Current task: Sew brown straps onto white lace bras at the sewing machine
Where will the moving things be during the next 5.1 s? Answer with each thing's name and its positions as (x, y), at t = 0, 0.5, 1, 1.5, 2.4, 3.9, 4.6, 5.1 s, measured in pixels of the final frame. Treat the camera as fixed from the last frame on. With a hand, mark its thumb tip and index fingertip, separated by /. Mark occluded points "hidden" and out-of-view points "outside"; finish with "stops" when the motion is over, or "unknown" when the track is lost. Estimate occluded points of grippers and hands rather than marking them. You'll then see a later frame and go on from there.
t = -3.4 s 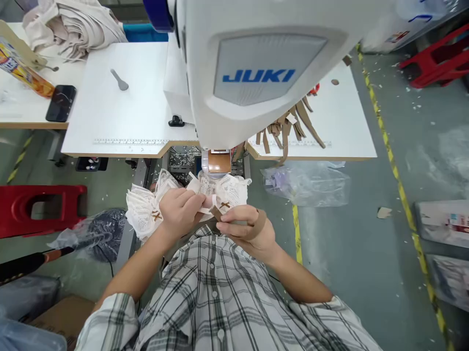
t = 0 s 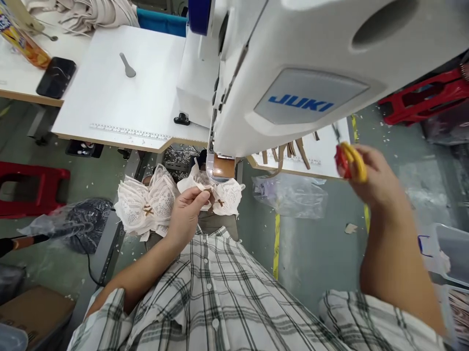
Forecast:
red and yellow scissors: (347, 158) (238, 221) (233, 220) (233, 222) (231, 221) (229, 221) (277, 204) (323, 134)
brown strap: (211, 195) hidden hidden hidden hidden hidden hidden (194, 194)
left hand: (209, 192)/(208, 192) (210, 198)/(211, 194) (205, 196)/(205, 196) (207, 194)/(207, 194) (209, 192)/(208, 195) (210, 192)/(206, 195) (206, 190)/(206, 191) (184, 178)/(182, 175)
right hand: (340, 160)/(333, 154) (242, 231)/(239, 215) (237, 231)/(233, 215) (236, 233)/(232, 217) (233, 232)/(229, 214) (230, 229)/(226, 214) (273, 208)/(276, 194) (262, 178)/(263, 173)

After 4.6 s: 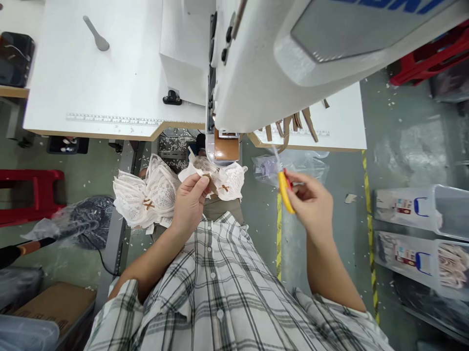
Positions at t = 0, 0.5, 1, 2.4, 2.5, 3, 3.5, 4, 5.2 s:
white lace bra with brown bow: (215, 180) (223, 178) (229, 176) (243, 192) (244, 192) (247, 194) (234, 207) (237, 207) (235, 180)
red and yellow scissors: (284, 183) (345, 97) stops
brown strap: hidden hidden hidden hidden hidden (269, 95) (270, 192) hidden hidden
left hand: (208, 177)/(208, 179) (182, 167)/(180, 164) (204, 162)/(195, 147) (235, 178)/(217, 191) (235, 176)/(217, 190) (232, 178)/(217, 192) (254, 219)/(240, 228) (243, 191)/(225, 205) (226, 159)/(231, 150)
right hand: (283, 189)/(285, 173) (267, 157)/(268, 152) (247, 169)/(244, 178) (271, 124)/(269, 129) (265, 128)/(266, 133) (290, 63)/(284, 70) (282, 184)/(285, 177) (242, 178)/(229, 189) (235, 116)/(245, 117)

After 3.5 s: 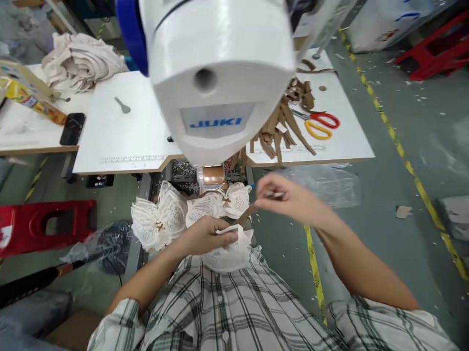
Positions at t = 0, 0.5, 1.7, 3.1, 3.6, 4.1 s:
white lace bra with brown bow: (221, 226) (225, 226) (217, 203) (219, 198) (224, 196) (223, 194)
left hand: (238, 237)/(228, 246) (227, 211)/(216, 224) (207, 186)/(214, 178) (210, 177)/(216, 175) (207, 180)/(212, 176) (203, 182)/(209, 176)
right hand: (255, 203)/(259, 198) (227, 200)/(221, 210) (213, 152)/(222, 152) unknown

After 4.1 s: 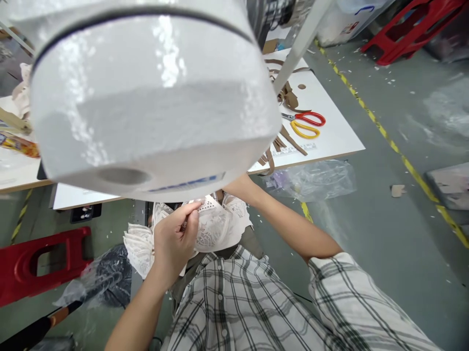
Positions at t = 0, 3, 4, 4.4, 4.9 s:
white lace bra with brown bow: (218, 223) (220, 213) (205, 213) (205, 211) (235, 224)
brown strap: hidden (220, 192) hidden hidden (221, 221)
left hand: (194, 213)/(200, 204) (216, 220)/(208, 198) (184, 204)/(185, 202) (184, 202)/(185, 199) (216, 222)/(230, 225)
right hand: (204, 170)/(203, 172) (212, 170)/(207, 166) (212, 202)/(218, 193) (207, 202)/(215, 189) (235, 235)/(231, 232)

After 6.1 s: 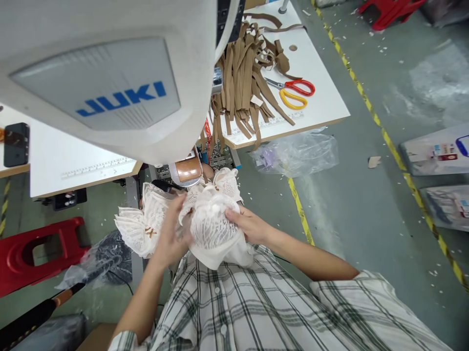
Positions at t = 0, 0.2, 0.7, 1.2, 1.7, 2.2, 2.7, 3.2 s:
white lace bra with brown bow: (217, 222) (224, 216) (215, 192) (212, 189) (220, 182) (220, 182) (220, 182) hidden
white lace bra with brown bow: (147, 226) (147, 226) (147, 226) (116, 240) (78, 265) (245, 216) (244, 223) hidden
brown strap: (241, 176) (249, 169) (264, 158) hidden hidden hidden hidden hidden
brown strap: hidden hidden hidden hidden hidden hidden (216, 123) (231, 175)
left hand: (200, 227)/(190, 196) (211, 219)/(211, 203) (189, 207)/(187, 192) (169, 218)/(164, 209) (160, 246)/(161, 259) (210, 193)/(213, 192) (206, 200)/(208, 208) (195, 208)/(202, 195)
right hand: (223, 212)/(212, 220) (229, 217)/(212, 207) (244, 174)/(245, 161) (212, 202)/(206, 182) (177, 260)/(173, 244) (234, 140)/(239, 142) (216, 112)/(221, 102) (240, 165)/(226, 158)

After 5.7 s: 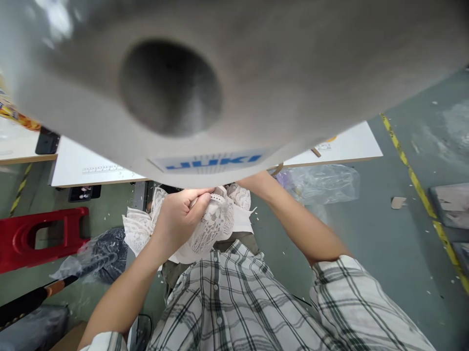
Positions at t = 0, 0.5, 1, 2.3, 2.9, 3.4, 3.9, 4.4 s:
white lace bra with brown bow: (213, 222) (212, 221) (217, 218) (222, 212) (222, 211) (217, 209) (218, 208) (222, 209)
left hand: (207, 195)/(214, 190) (206, 195)/(211, 190) (207, 196)/(212, 190) (196, 199)/(200, 194) (198, 198)/(203, 189) (198, 193)/(203, 190) (197, 193)/(201, 187) (196, 193)/(201, 186)

